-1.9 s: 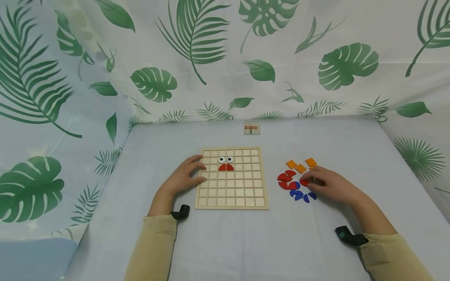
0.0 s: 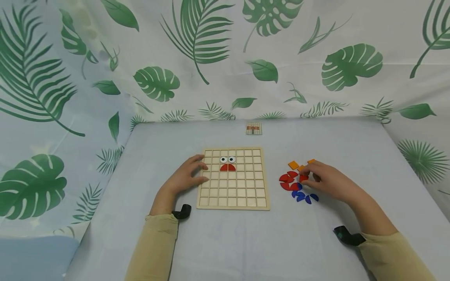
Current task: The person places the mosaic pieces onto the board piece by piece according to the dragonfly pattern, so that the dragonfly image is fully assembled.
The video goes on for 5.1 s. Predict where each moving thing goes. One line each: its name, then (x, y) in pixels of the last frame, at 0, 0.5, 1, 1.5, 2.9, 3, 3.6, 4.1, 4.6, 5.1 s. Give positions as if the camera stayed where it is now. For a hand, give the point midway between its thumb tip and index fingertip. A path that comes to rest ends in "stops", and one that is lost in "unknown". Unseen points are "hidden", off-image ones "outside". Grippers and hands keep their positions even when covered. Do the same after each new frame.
red quarter-circle mosaic piece: (304, 177) (271, 169) (247, 168) (234, 171) (231, 174) stops
right hand: (308, 180) (276, 171) (252, 169) (239, 173) (238, 174) (238, 174) (239, 175) (258, 165) (300, 174) (304, 178)

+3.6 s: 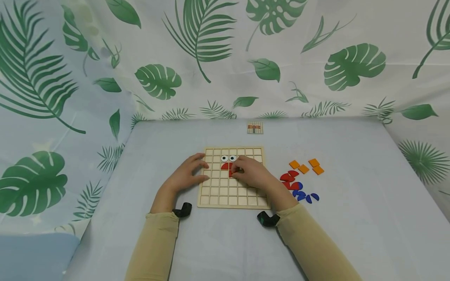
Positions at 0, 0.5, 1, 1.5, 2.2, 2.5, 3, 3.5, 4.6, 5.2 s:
red quarter-circle mosaic piece: (295, 186) (295, 186) (295, 186) (295, 186) (294, 185) (294, 185) (294, 182) (295, 181) (291, 177) (253, 169)
right hand: (240, 175) (259, 165) (302, 174) (305, 177) (303, 184) (302, 183) (302, 182) (301, 182) (296, 179) (258, 170)

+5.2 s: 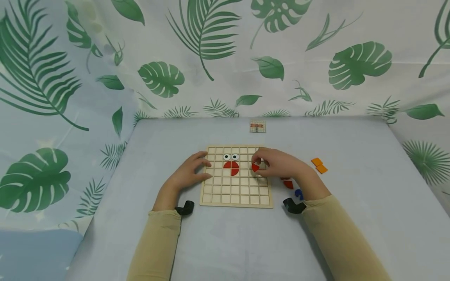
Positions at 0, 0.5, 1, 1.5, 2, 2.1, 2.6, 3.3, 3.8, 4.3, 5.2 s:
red quarter-circle mosaic piece: (255, 168) (233, 168) (227, 171) stops
right hand: (261, 169) (240, 170) (233, 171) (233, 171) (233, 172) (233, 172) (233, 171) (268, 159) (319, 161) (331, 164) (327, 171)

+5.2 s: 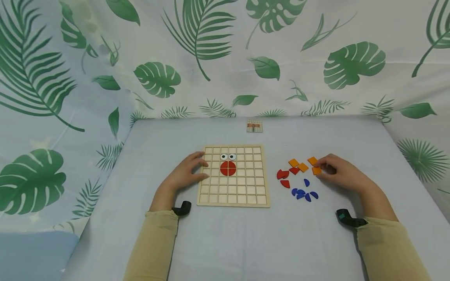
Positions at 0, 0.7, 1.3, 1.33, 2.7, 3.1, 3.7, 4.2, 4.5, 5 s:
orange square mosaic piece: (316, 170) (318, 170) (315, 165) (314, 164) (243, 158) (227, 159) (216, 163) stops
right hand: (324, 170) (323, 170) (320, 166) (320, 166) (250, 158) (234, 160) (222, 164) (222, 164) (222, 164) (229, 160)

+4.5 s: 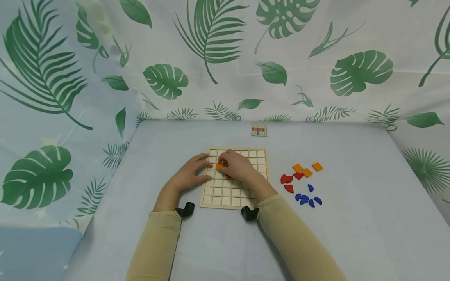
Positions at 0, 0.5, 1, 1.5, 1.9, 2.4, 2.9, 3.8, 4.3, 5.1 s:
right hand: (226, 167) (233, 162) (293, 155) (330, 160) (330, 164) (326, 167) (326, 168) (309, 176) stops

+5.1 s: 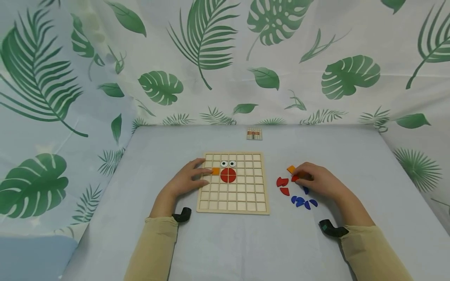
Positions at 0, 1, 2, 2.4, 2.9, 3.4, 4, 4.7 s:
red quarter-circle mosaic piece: (295, 178) (251, 156) (209, 168) (207, 171) stops
right hand: (302, 177) (258, 157) (215, 169) (214, 171) (214, 171) (213, 170) (230, 161) (304, 156)

